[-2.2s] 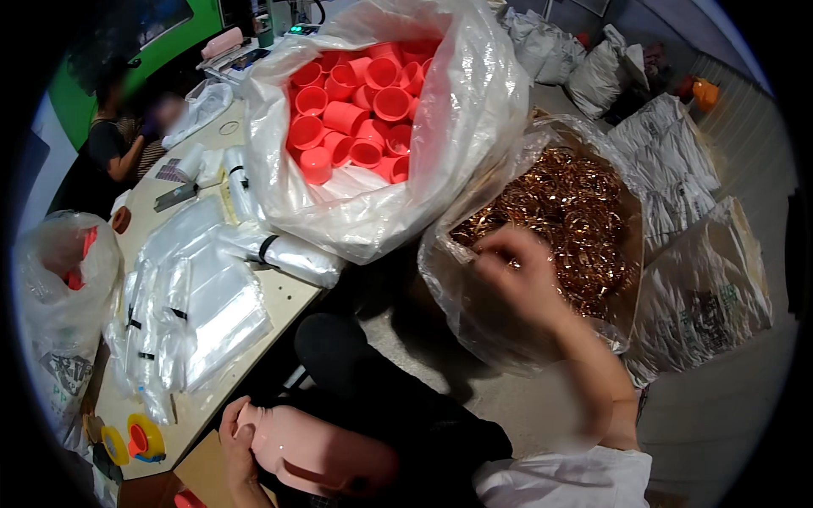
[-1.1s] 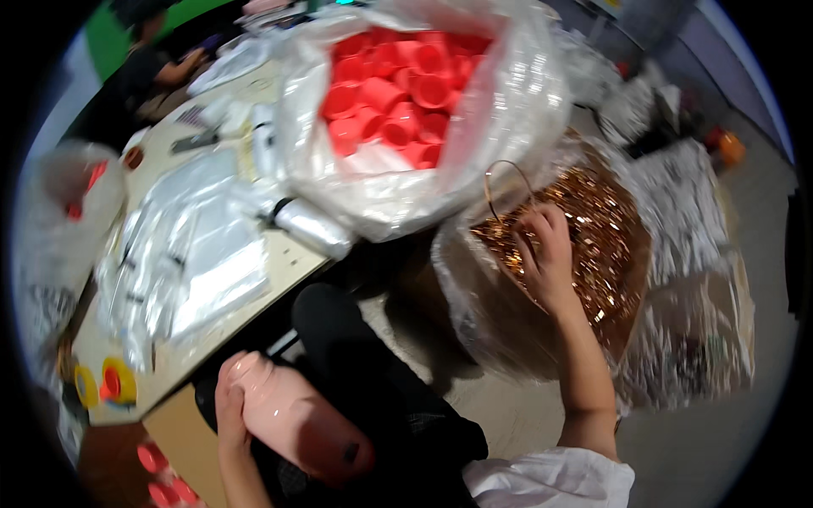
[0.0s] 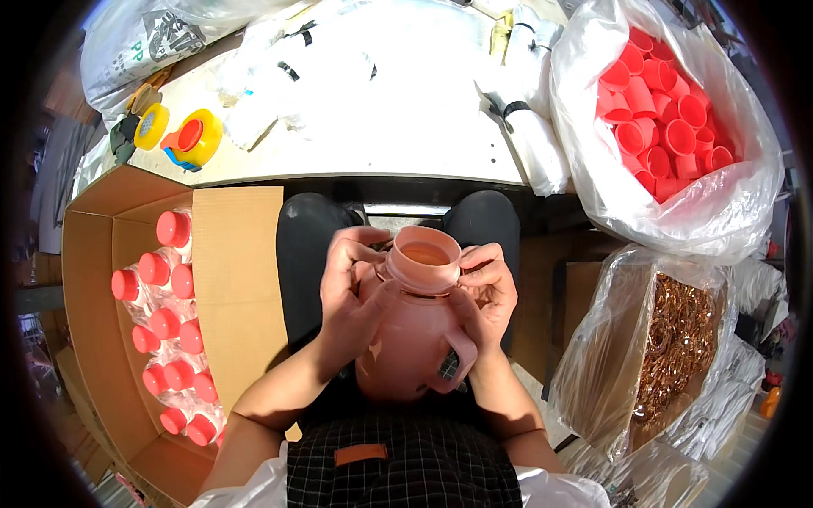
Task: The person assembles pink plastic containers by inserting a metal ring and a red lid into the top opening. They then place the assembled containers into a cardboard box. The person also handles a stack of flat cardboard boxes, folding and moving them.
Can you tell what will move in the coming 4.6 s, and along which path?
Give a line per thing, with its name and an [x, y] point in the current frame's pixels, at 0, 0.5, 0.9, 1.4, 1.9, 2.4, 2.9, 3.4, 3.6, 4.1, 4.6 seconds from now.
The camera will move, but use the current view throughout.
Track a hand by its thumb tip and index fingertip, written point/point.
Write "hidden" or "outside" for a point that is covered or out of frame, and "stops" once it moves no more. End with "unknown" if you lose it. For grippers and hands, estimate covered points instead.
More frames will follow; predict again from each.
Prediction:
pink plastic jug with handle: [412, 320] [404, 322] [402, 329] [397, 329] [386, 224] [397, 248] [410, 262] [414, 268] [416, 272] [416, 274] [422, 266]
copper metal ring: [419, 281] [408, 290] [404, 314] [399, 310] [380, 281] hidden hidden hidden hidden hidden hidden
red cup-shaped lid: hidden hidden hidden hidden hidden hidden [632, 58] [591, 13] [589, 18] [626, 7] [508, 123]
left hand: [397, 278]/[382, 261] [383, 283]/[373, 258] [366, 283]/[382, 258] [384, 250]/[394, 252] [346, 266]/[358, 250] [350, 265]/[361, 238] [362, 270]/[373, 241] [363, 272]/[376, 248] [363, 274]/[378, 250] [360, 268]/[377, 248] [360, 254]/[381, 245]
right hand: [447, 291]/[459, 284] [435, 284]/[444, 254] [431, 278]/[429, 258] [416, 247]/[412, 243] [424, 349]/[469, 278] [632, 154]/[643, 163] [585, 81]/[620, 67] [521, 59]/[572, 32] [528, 72]/[572, 39] [563, 73]/[605, 35] [491, 154]/[513, 135]

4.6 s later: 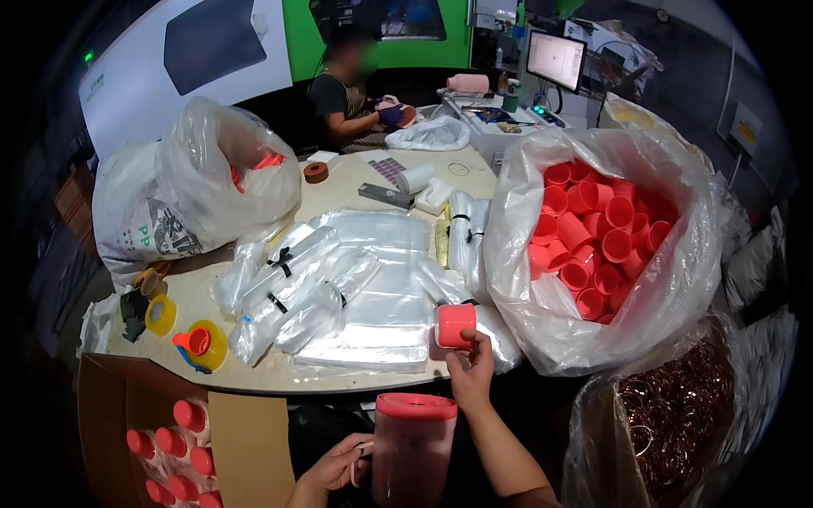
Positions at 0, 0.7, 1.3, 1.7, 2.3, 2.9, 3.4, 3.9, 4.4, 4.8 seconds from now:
pink plastic jug with handle: [413, 451] [336, 395] [338, 483] [282, 422] [433, 468] [429, 467] [426, 462] [373, 460] [287, 424] [104, 416]
copper metal ring: hidden [377, 429] outside [350, 471] hidden hidden hidden hidden hidden hidden
red cup-shaped lid: [456, 325] [413, 471] [410, 481] [408, 487] hidden hidden hidden hidden [349, 491] [124, 405]
clear plastic bag: hidden hidden hidden hidden [362, 332] [375, 323] [404, 339] [377, 437] [274, 418] [106, 420]
left hand: [358, 449]/[375, 440] [295, 430]/[308, 417] [296, 483]/[307, 475] [255, 457]/[267, 444] [376, 489]/[380, 473] [350, 322]/[358, 329] [380, 387]/[383, 388] [359, 471]/[337, 446] [303, 496]/[290, 482] [174, 412]/[179, 410]
right hand: [448, 356]/[463, 333] [434, 481]/[429, 433] outside/[387, 497] outside/[410, 476] [475, 432]/[451, 402] [410, 397]/[406, 398] [450, 373]/[455, 376] [428, 482]/[433, 466] [355, 501]/[353, 446] [140, 426]/[120, 397]

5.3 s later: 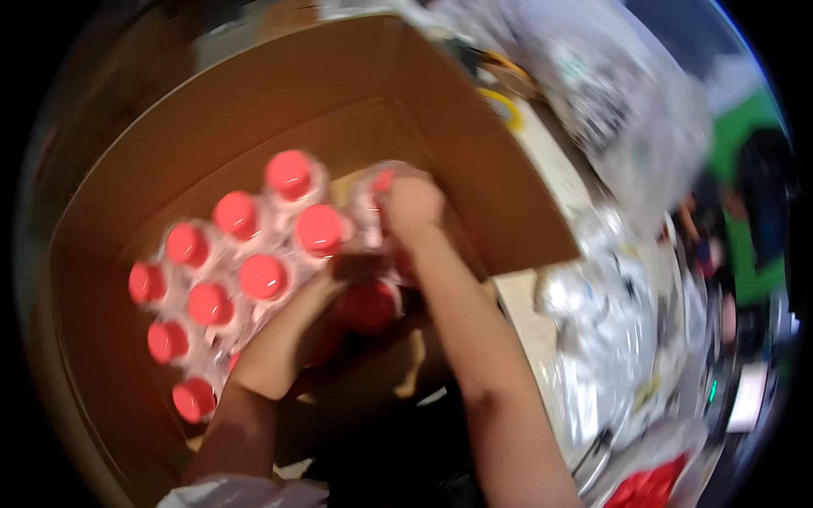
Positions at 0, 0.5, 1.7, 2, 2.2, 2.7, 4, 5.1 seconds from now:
pink plastic jug with handle: [381, 206] [347, 189] stops
red cup-shaped lid: [385, 185] [354, 179] stops
clear plastic bag: [373, 210] [345, 216] stops
pink plastic jug with handle: hidden hidden [645, 319] [661, 352] [667, 395] [488, 492] [499, 506] [482, 507]
copper metal ring: hidden hidden hidden hidden hidden outside [522, 486] [494, 497]
tied bundle of clear plastic bags: [591, 336] [590, 342] hidden hidden hidden [616, 320] stops
left hand: [368, 251]/[371, 258] [377, 257]/[372, 232] [616, 323]/[638, 287] [638, 356]/[669, 336] [650, 405]/[687, 387] [544, 467]/[542, 442] [522, 476]/[526, 457] [512, 472]/[516, 465]
right hand: [376, 197]/[390, 187] [590, 376]/[611, 366] [600, 385]/[624, 390] [603, 387]/[630, 392] [614, 410]/[655, 417] outside [527, 496]/[531, 501] [522, 482]/[530, 466]

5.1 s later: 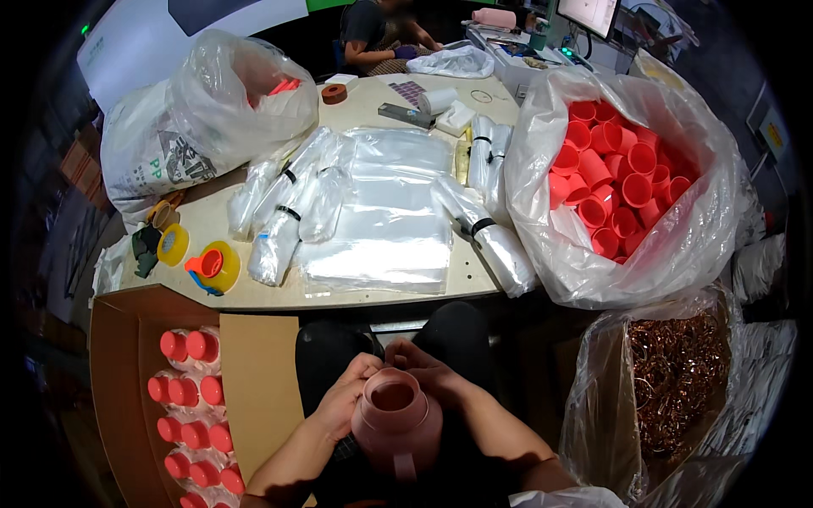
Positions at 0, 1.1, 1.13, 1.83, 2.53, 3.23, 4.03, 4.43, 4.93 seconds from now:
pink plastic jug with handle: [396, 425] [393, 416] [394, 414] [390, 416] [394, 419] [394, 416] [339, 340] [348, 320] [332, 308]
copper metal ring: [394, 409] [387, 375] [388, 374] [381, 391] [387, 399] [390, 399] [375, 407] [398, 368] [381, 344]
red cup-shaped lid: hidden hidden hidden hidden hidden hidden [558, 190] [560, 188] [403, 364]
left hand: [377, 378]/[376, 369] [357, 361]/[371, 358] [356, 363]/[371, 359] [377, 398]/[351, 367] [358, 405]/[352, 372] [375, 372]/[374, 362] [319, 367]/[321, 351] [329, 353]/[325, 339] [311, 346]/[312, 329]
right hand: [393, 376]/[386, 357] [426, 372]/[410, 355] [425, 374]/[410, 355] [402, 401]/[416, 384] [410, 375]/[407, 363] [398, 356]/[394, 345] [531, 203]/[549, 187] [555, 182]/[573, 182] [391, 387]/[425, 367]

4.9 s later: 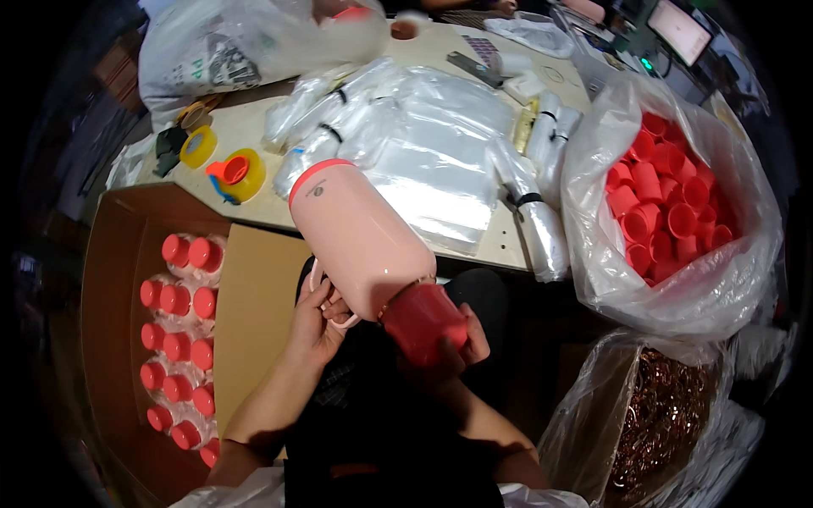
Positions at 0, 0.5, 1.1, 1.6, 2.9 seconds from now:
pink plastic jug with handle: [363, 241] [423, 353] [442, 360] [438, 348] [180, 268]
red cup-shaped lid: [426, 324] hidden hidden hidden [250, 358]
clear plastic bag: [432, 171] [432, 171] [430, 193] [457, 191] [204, 247]
left hand: [330, 276]/[337, 259] [372, 370]/[383, 342] [433, 217]/[425, 220] [455, 216]/[459, 234] [209, 340]/[198, 327]
right hand: [403, 344]/[450, 334] [490, 370]/[491, 356] [471, 301]/[461, 298] [480, 248]/[478, 252] [265, 374]/[255, 317]

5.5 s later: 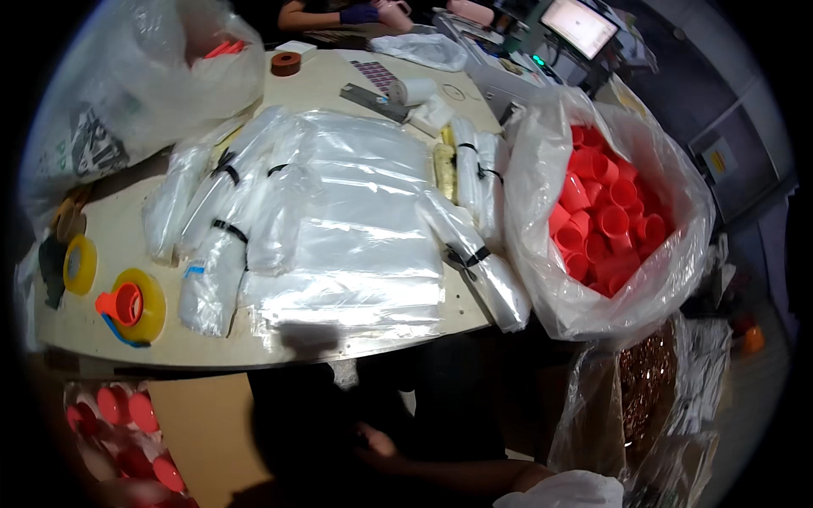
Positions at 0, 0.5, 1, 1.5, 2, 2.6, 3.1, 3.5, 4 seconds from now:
large cardboard box: [152, 438] [152, 438] [152, 438] outside outside outside outside outside outside

